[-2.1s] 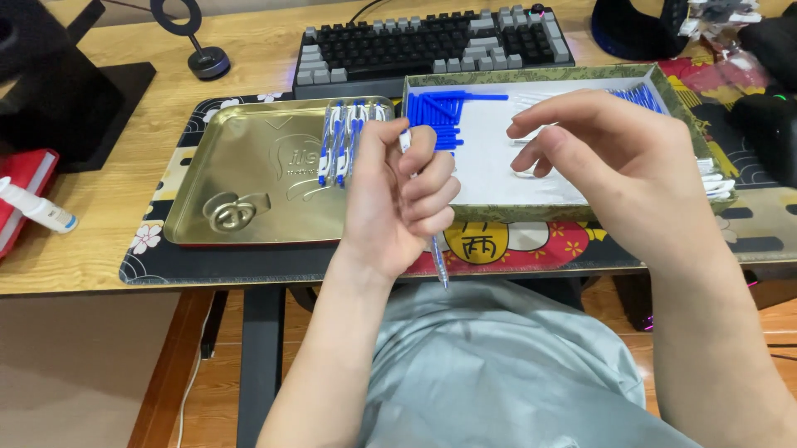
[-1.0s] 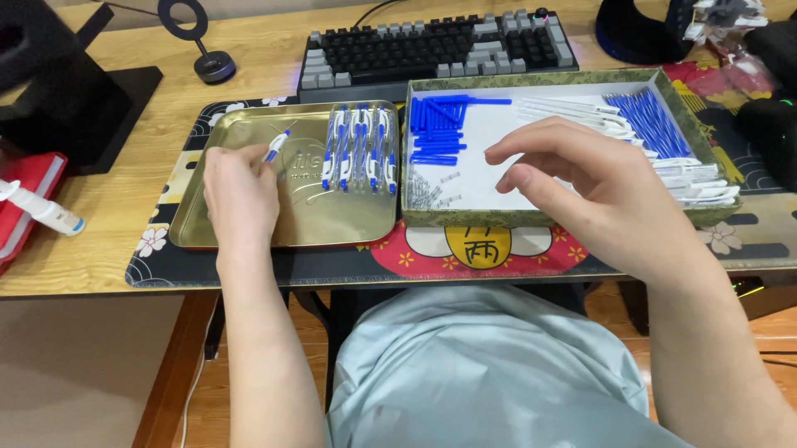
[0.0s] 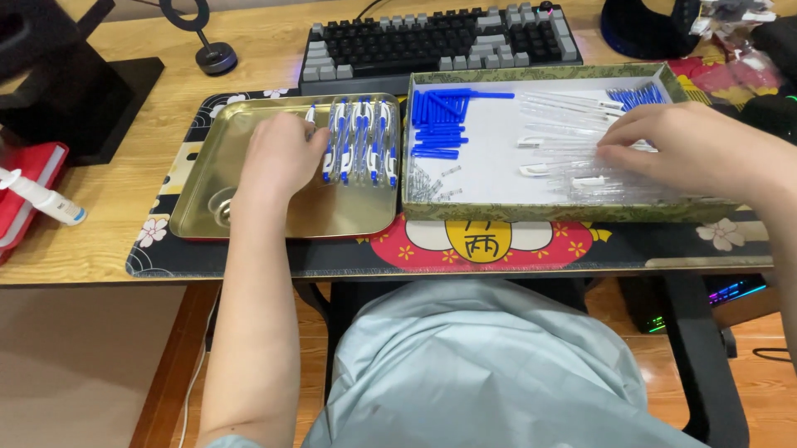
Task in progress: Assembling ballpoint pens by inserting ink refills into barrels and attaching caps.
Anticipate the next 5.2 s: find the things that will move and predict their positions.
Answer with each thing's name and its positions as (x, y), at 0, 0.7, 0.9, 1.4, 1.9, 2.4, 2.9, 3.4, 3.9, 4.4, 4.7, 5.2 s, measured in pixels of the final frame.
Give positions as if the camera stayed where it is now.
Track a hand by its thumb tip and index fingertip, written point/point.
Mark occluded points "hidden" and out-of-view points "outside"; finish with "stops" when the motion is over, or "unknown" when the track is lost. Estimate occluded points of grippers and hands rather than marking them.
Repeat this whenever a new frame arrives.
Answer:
clear pen barrel with white clip: hidden hidden hidden (619, 164) (463, 148) (324, 77) (350, 64) (366, 63) (323, 117) (416, 160) (415, 163) (422, 167)
small metal spring: hidden hidden hidden hidden hidden hidden hidden (462, 170) (476, 141) (470, 132) (476, 124) (478, 138)
left hand: (322, 133)/(300, 162) (336, 136)/(319, 107) (334, 130)/(318, 96) (347, 136)/(350, 106) (483, 134)/(499, 110) (341, 96)/(338, 63) (353, 93)/(351, 62) (359, 99)/(348, 76) (311, 71)/(312, 88) (450, 152)/(470, 112) (450, 160)/(469, 121) (464, 160)/(475, 137)
right hand: (603, 151)/(609, 161) (615, 169)/(618, 164) (619, 169)/(614, 160) (643, 159)/(642, 156) (501, 153)/(490, 154) (466, 187)/(458, 185) (449, 194)/(456, 202) (471, 186)/(479, 199) (498, 150)/(496, 157) (484, 140)/(480, 142) (487, 131)/(486, 133) (489, 148)/(488, 150)

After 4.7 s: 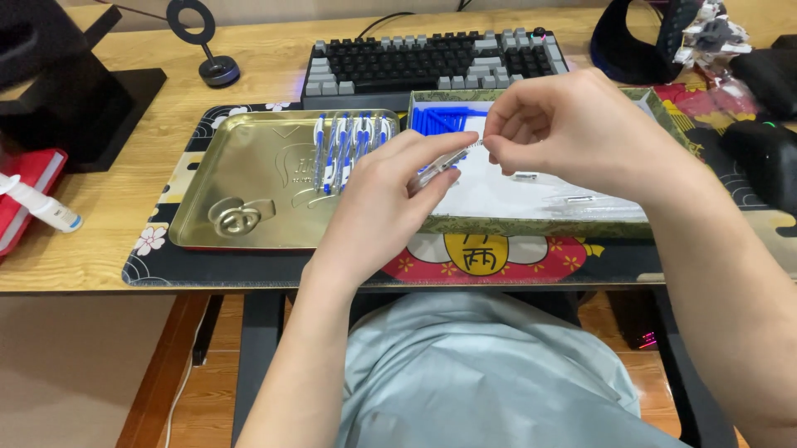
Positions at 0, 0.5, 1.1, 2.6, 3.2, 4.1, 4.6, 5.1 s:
clear pen barrel with white clip: (421, 178) (427, 181) (418, 171) (413, 172) (426, 181) (401, 165) (410, 171) (389, 162)
thin blue ink refill: hidden hidden hidden (624, 71) (509, 154) (503, 112) (456, 140) hidden
left hand: (454, 175)/(473, 139) (468, 175)/(478, 154) (453, 155)/(470, 141) (451, 161)/(462, 139) (475, 169)/(480, 162) (439, 141)/(446, 139) (454, 154)/(450, 140) (430, 144)/(429, 139)
right hand: (490, 149)/(489, 151) (491, 165)/(490, 167) (535, 134)/(539, 127) (627, 80)/(618, 65) (493, 167)/(500, 166) (568, 80)/(554, 101) (494, 118)/(463, 108) (475, 132)/(487, 144)

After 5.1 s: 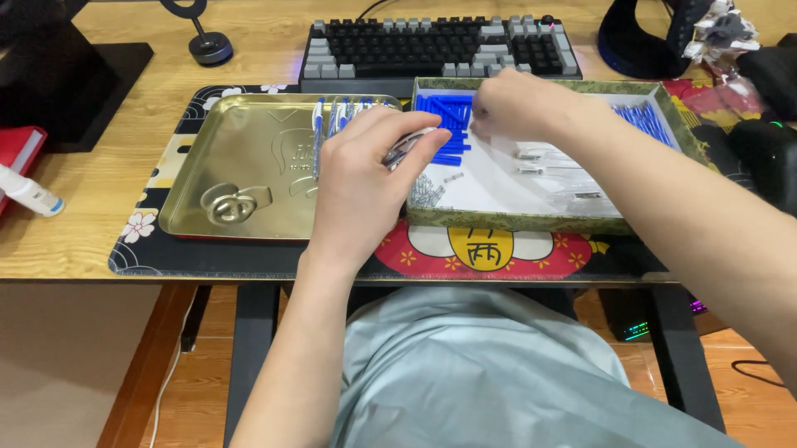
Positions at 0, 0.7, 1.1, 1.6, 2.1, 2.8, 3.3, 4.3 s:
clear pen barrel with white clip: (396, 152) (399, 159) (395, 157) (393, 152) (399, 150) (408, 154) (409, 149) (461, 174)
blue plastic pen plunger tube: hidden hidden (450, 94) (456, 79) (489, 97) (500, 102) (476, 94) (510, 162)
left hand: (441, 134)/(439, 129) (446, 142)/(445, 135) (442, 138)/(437, 130) (433, 131)/(435, 124) (438, 127)/(448, 118) (450, 136)/(461, 120) (449, 132)/(455, 120) (489, 179)/(497, 161)
right hand: (479, 123)/(491, 135) (473, 100)/(471, 108) (473, 94)/(467, 95) (467, 96)/(445, 68) (459, 121)/(457, 113) (475, 129)/(459, 131) (497, 80)/(487, 69) (535, 161)/(520, 156)

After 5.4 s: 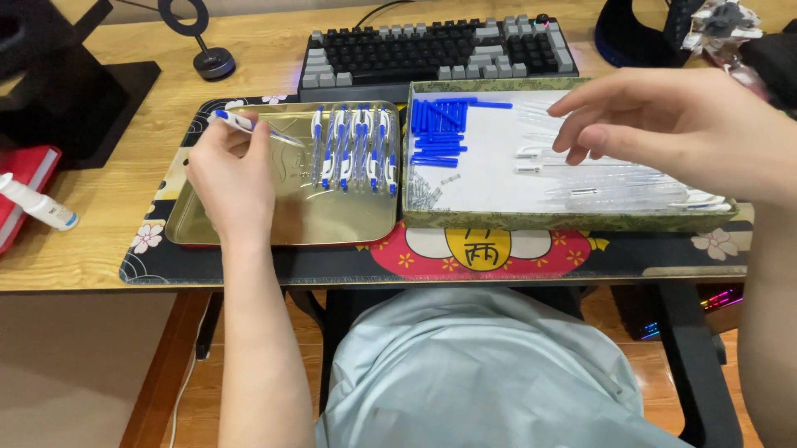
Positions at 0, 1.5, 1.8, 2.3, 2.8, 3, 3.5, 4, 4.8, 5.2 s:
clear pen barrel with white clip: (259, 129) (310, 159) stops
blue plastic pen plunger tube: (232, 119) (307, 182) stops
clear pen barrel with white clip: hidden (573, 145) (578, 140) (577, 118) (482, 123) (455, 149) (378, 122) (374, 126) (371, 124) (421, 156)
small metal spring: hidden hidden hidden hidden hidden hidden hidden hidden (468, 192) (456, 126)
left hand: (259, 127)/(264, 126) (292, 149)/(290, 177) (286, 128)/(296, 129) (283, 123)/(301, 122) (422, 121)/(423, 89) (489, 163)/(484, 121) (391, 120)/(394, 108) (386, 121)/(389, 111) (379, 117)/(377, 64) (449, 148)/(457, 119)
right hand: (587, 136)/(554, 119) (620, 154)/(621, 147) (625, 151)/(637, 150) (622, 152)/(629, 146) (548, 139)/(536, 139) (491, 153)/(475, 157) (458, 206)/(455, 197) (456, 209)/(446, 214) (475, 192)/(478, 200) (455, 121)/(458, 124)

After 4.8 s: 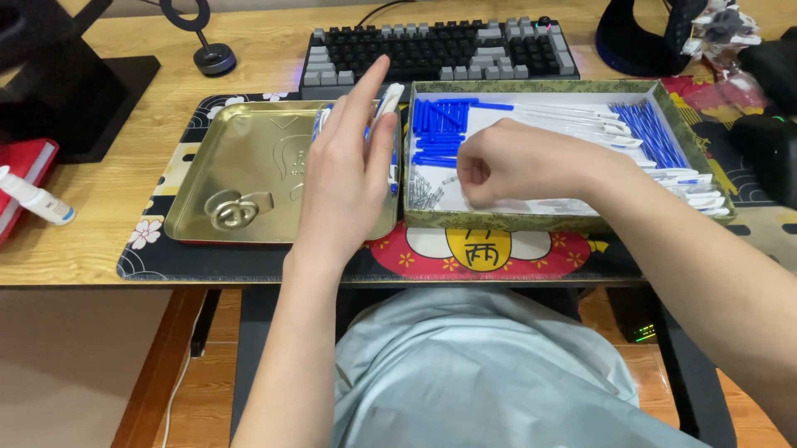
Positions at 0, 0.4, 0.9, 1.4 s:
clear pen barrel with white clip: (376, 122) (425, 155) (428, 161) (414, 149)
small metal spring: (471, 192) (461, 125) (469, 132) hidden
left hand: (385, 115)/(384, 62) (454, 147)/(463, 119) (460, 152)/(462, 139) (447, 142)/(451, 125)
right hand: (478, 192)/(481, 200) (461, 120)/(464, 123) (468, 131)/(469, 128) (591, 97)/(601, 105)

